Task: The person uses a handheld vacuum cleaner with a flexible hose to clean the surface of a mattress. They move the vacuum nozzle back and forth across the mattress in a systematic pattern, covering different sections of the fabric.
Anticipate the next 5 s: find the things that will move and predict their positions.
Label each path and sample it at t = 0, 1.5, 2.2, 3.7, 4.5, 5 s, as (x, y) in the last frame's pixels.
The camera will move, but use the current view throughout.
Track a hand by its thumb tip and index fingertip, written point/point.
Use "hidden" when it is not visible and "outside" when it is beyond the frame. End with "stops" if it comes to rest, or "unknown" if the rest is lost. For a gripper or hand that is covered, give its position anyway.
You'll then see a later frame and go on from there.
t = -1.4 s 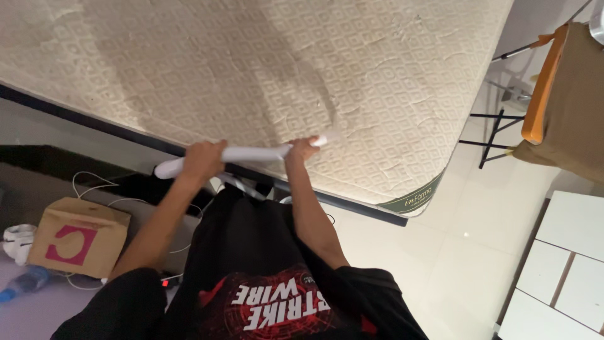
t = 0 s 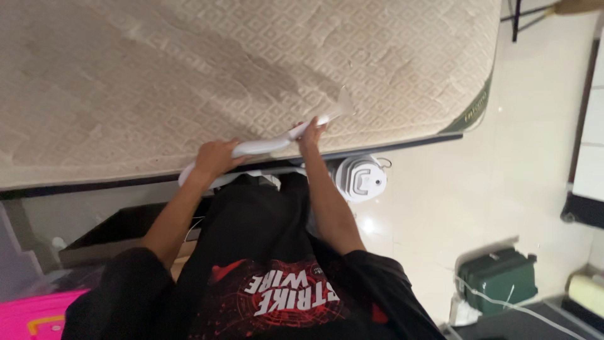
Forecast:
white vacuum hose with clear nozzle: (279, 143) (287, 126) (269, 117) (203, 143) (164, 136) (169, 142)
left hand: (250, 157)/(239, 143) (254, 146)/(241, 134) (222, 143)/(221, 124) (170, 177)/(158, 164) (126, 165)/(118, 151) (129, 168)/(128, 155)
right hand: (318, 113)/(325, 116) (316, 109)/(322, 111) (295, 99)/(291, 103) (223, 125)/(228, 123) (181, 114)/(186, 115) (184, 120)/(193, 122)

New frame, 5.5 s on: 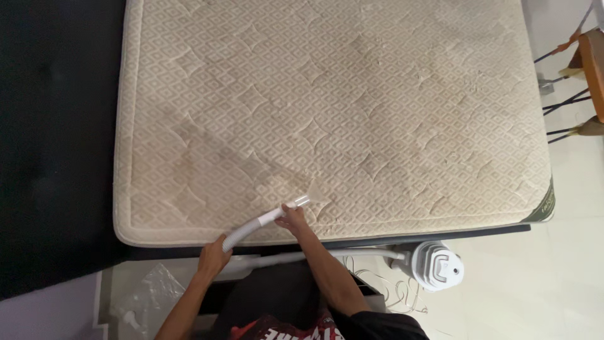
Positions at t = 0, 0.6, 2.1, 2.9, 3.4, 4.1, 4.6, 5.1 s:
white vacuum hose with clear nozzle: (265, 218) (310, 210) (259, 222) (225, 212) (298, 211) (255, 196) (262, 203) (191, 184)
left hand: (233, 248)/(228, 234) (276, 235)/(273, 220) (226, 256)/(221, 240) (225, 212)/(224, 210) (281, 188)/(275, 196) (241, 173)/(249, 182) (248, 179)/(249, 188) (173, 165)/(182, 171)
right hand: (282, 200)/(283, 201) (329, 192)/(326, 194) (277, 204)/(287, 204) (222, 210)/(225, 194) (299, 225)/(305, 214) (261, 208)/(269, 198) (262, 213)/(269, 205) (196, 195)/(207, 184)

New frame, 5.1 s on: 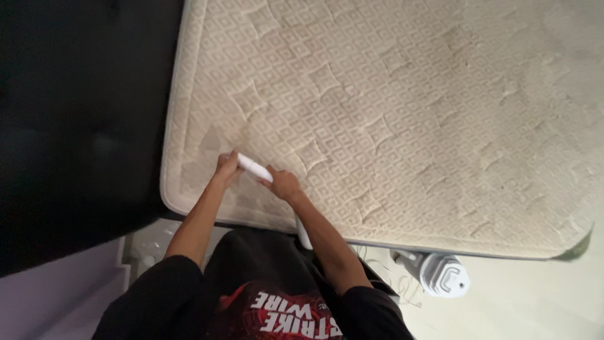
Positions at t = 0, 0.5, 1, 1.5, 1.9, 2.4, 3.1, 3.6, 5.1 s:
white vacuum hose with clear nozzle: (255, 168) (341, 209) (276, 196) (367, 218) (325, 214) (290, 199) (346, 217) (309, 203) (389, 218)
left hand: (240, 145)/(246, 151) (333, 174)/(303, 179) (262, 173)/(266, 175) (358, 191)/(343, 197) (317, 189)/(313, 193) (277, 178)/(284, 183) (343, 193)/(345, 200) (300, 179)/(304, 188) (386, 188)/(381, 198)
right hand: (260, 181)/(270, 170) (338, 218)/(345, 211) (282, 206)/(288, 193) (367, 228)/(373, 219) (328, 224)/(333, 209) (297, 210)/(303, 197) (347, 228)/(353, 214) (313, 214)/(319, 200) (390, 229)/(395, 223)

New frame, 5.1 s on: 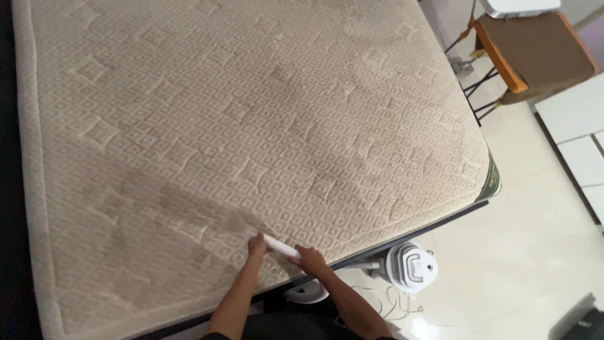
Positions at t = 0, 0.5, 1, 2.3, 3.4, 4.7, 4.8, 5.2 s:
white vacuum hose with clear nozzle: (281, 247) (170, 257) (230, 248) (272, 257) (313, 252) (289, 246) (267, 243) (271, 246)
left hand: (261, 222)/(267, 232) (148, 236)/(153, 244) (209, 224)/(190, 236) (258, 229)/(241, 233) (299, 226)/(270, 232) (271, 228)/(253, 235) (249, 226)/(237, 235) (252, 227)/(226, 237)
right hand: (283, 258)/(292, 248) (178, 268)/(192, 249) (228, 260)/(244, 251) (274, 267)/(287, 261) (317, 262)/(327, 258) (296, 258)/(303, 249) (276, 253)/(283, 243) (277, 258)/(285, 249)

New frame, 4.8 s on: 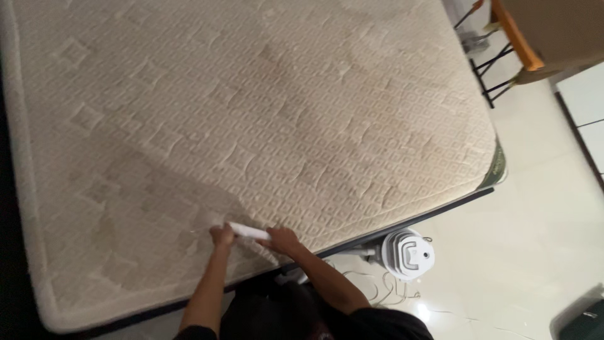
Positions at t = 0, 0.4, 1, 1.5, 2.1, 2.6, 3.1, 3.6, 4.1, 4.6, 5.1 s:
white vacuum hose with clear nozzle: (249, 232) (252, 236) (224, 243) (205, 249) (309, 226) (260, 223) (362, 211) (287, 216) (321, 211) (301, 218) (231, 227)
left hand: (230, 215)/(219, 224) (232, 217)/(207, 227) (198, 228)/(182, 244) (178, 235)/(178, 244) (289, 209)/(274, 214) (240, 207)/(227, 215) (343, 189)/(316, 192) (267, 197)/(248, 203) (304, 189)/(279, 190) (281, 202)/(258, 207) (208, 216)/(198, 227)
right hand: (257, 242)/(266, 232) (257, 248)/(267, 239) (232, 255)/(244, 242) (216, 256)/(227, 243) (313, 236)/(324, 229) (271, 233)/(280, 222) (365, 220)/(373, 216) (294, 224)/(301, 216) (324, 223)/(334, 219) (304, 228)/(314, 222) (243, 236)/(253, 224)

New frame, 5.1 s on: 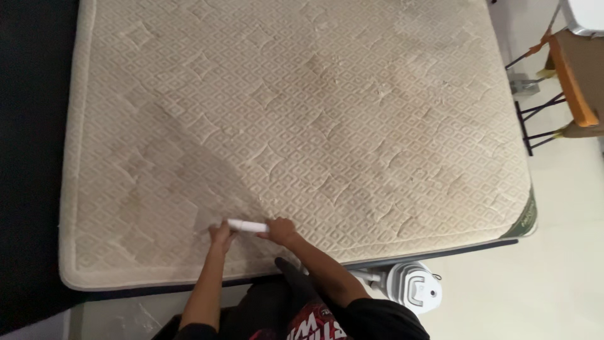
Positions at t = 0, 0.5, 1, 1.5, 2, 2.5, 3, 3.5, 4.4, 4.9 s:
white vacuum hose with clear nozzle: (247, 226) (349, 246) (306, 242) (341, 236) (301, 200) (255, 206) (259, 178) (272, 221) (300, 229) (322, 179)
left hand: (229, 211)/(217, 219) (338, 218)/(312, 215) (291, 223)/(275, 225) (331, 208)/(312, 202) (293, 169)/(279, 165) (258, 176)/(248, 167) (263, 147)/(252, 140) (277, 184)/(266, 175) (309, 196)/(299, 184) (334, 151)/(326, 141)
right hand: (257, 237)/(268, 227) (349, 255)/(361, 253) (315, 254)/(324, 245) (340, 246)/(347, 243) (297, 208)/(306, 209) (250, 211)/(246, 215) (254, 177)/(251, 184) (269, 219)/(267, 224) (295, 228)/(295, 230) (318, 180)/(311, 188)

